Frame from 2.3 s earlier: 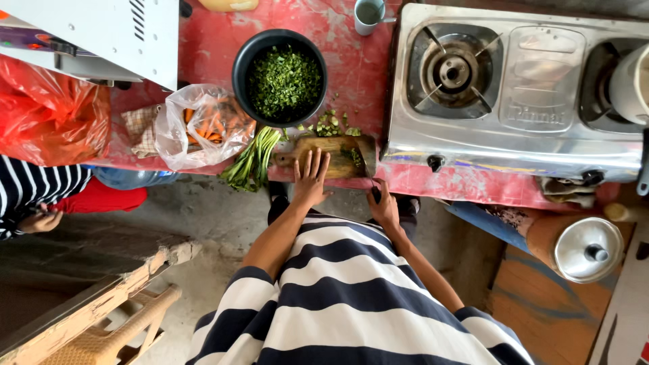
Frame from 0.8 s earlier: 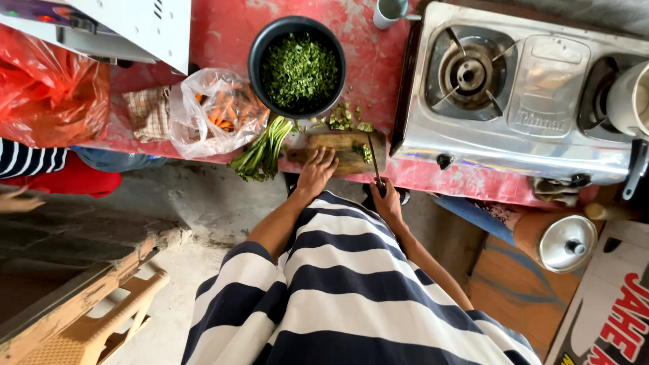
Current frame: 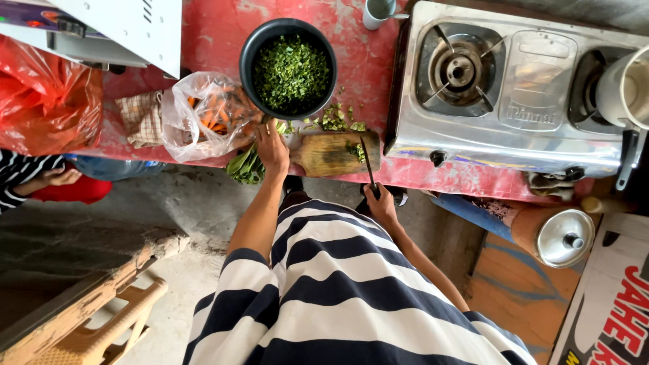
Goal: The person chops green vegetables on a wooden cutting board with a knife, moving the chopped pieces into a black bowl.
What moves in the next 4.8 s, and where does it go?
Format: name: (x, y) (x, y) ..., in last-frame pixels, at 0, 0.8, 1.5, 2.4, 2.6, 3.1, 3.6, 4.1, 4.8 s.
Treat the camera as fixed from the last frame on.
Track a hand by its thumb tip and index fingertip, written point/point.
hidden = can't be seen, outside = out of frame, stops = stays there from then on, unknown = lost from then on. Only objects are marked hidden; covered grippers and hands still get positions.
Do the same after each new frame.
small bunch of green vegetable stalks: hidden (269, 133) (289, 150) (305, 158) (309, 166) (314, 162) stops
left hand: (282, 137)/(275, 118) (285, 140)/(280, 134) (309, 147)/(307, 143) (322, 157)/(324, 150) (327, 163)/(330, 156) (336, 161)/(335, 156) stops

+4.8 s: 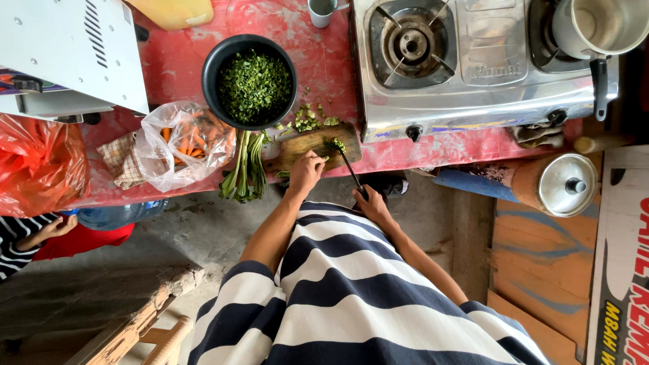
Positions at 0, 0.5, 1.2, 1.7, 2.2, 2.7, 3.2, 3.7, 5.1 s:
black-handled kitchen knife: (352, 173) (352, 173) (351, 173) (349, 172) (348, 171) (346, 175) (340, 176) stops

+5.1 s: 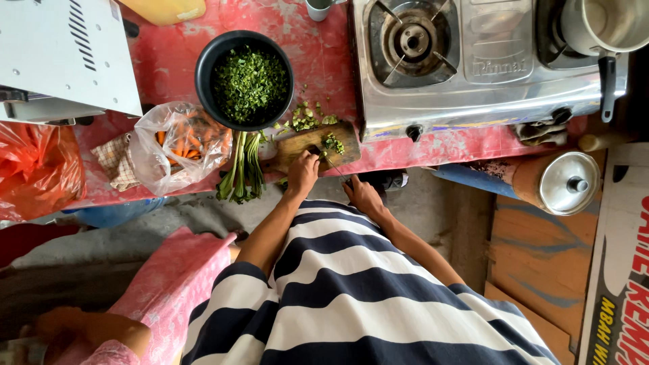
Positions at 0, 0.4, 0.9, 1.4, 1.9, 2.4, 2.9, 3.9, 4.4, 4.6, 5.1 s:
black-handled kitchen knife: (337, 170) (337, 170) (336, 168) (336, 167) (338, 166) (332, 163) (334, 170) (356, 169) (354, 163) (356, 161) (352, 166)
small bunch of green vegetable stalks: (303, 165) (303, 162) (302, 162) (301, 162) (299, 163) (297, 165) (294, 166) (313, 153) (310, 168) (309, 169) (314, 170)
left hand: (319, 161)/(318, 159) (312, 156)/(310, 152) (315, 158)/(315, 153) (314, 159)/(314, 155) (313, 160)/(313, 157) (312, 163)/(312, 159) (307, 163)/(304, 148) (323, 146)/(329, 142) (318, 150)/(300, 134) (315, 154)/(300, 138) (318, 154)/(315, 152)
right hand: (344, 185)/(351, 181) (344, 186)/(352, 184) (347, 187)/(354, 182) (346, 185)/(356, 180) (350, 183)/(358, 175) (347, 178)/(355, 172) (342, 184)/(350, 182) (357, 190)/(364, 196) (356, 185)/(362, 187) stops

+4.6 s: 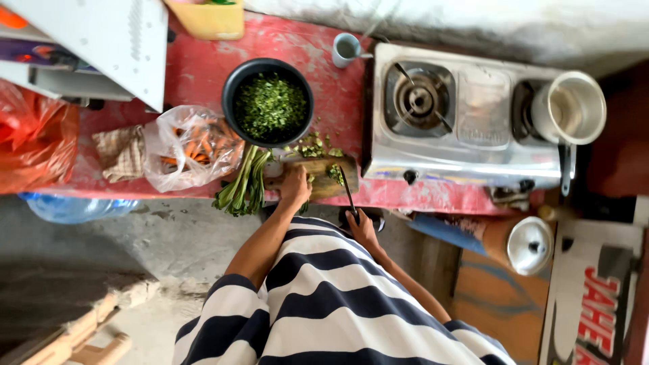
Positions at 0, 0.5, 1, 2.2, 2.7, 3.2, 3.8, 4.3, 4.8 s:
black-handled kitchen knife: (349, 193) (345, 196) (345, 203) (361, 201) (347, 211) (350, 206) (351, 199) (353, 200) (356, 199)
small bunch of green vegetable stalks: (305, 193) (310, 194) (317, 191) (314, 189) (311, 177) (302, 177) stops
left hand: (311, 181)/(300, 164) (314, 181)/(312, 179) (314, 185)/(313, 179) (297, 176)/(296, 172) (298, 179)/(293, 172) (278, 166)/(274, 164) (270, 160)/(263, 159) (272, 167)/(267, 164) (274, 168)/(267, 166)
right hand: (347, 213)/(351, 215) (344, 213)/(349, 218) (343, 225)/(349, 230) (369, 222)/(373, 222) (355, 231)/(359, 233) (358, 227)/(362, 228) (358, 221)/(362, 221) stops

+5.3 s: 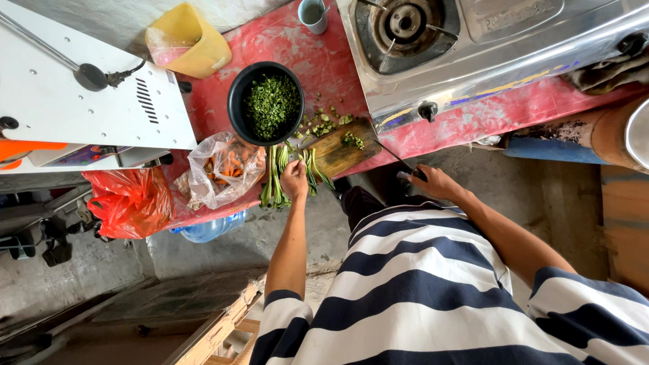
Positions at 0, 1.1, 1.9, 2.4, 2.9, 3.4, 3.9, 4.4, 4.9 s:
black-handled kitchen knife: (399, 159) (398, 162) (385, 174) (379, 174) (383, 165) stops
left hand: (304, 161)/(299, 159) (337, 179)/(334, 177) (353, 172)/(350, 172) (353, 169)/(350, 168) (350, 172)/(349, 172) (351, 180)/(353, 174) (352, 173)/(354, 168) (352, 177)/(352, 169) (353, 182)/(351, 167)
right hand: (410, 179)/(419, 178) (408, 181)/(419, 180) (396, 196)/(403, 192) (389, 194)/(398, 191) (391, 184)/(402, 185) (388, 185)/(398, 184) (389, 192)/(399, 193) (387, 188)/(398, 190) (388, 186)/(400, 189)

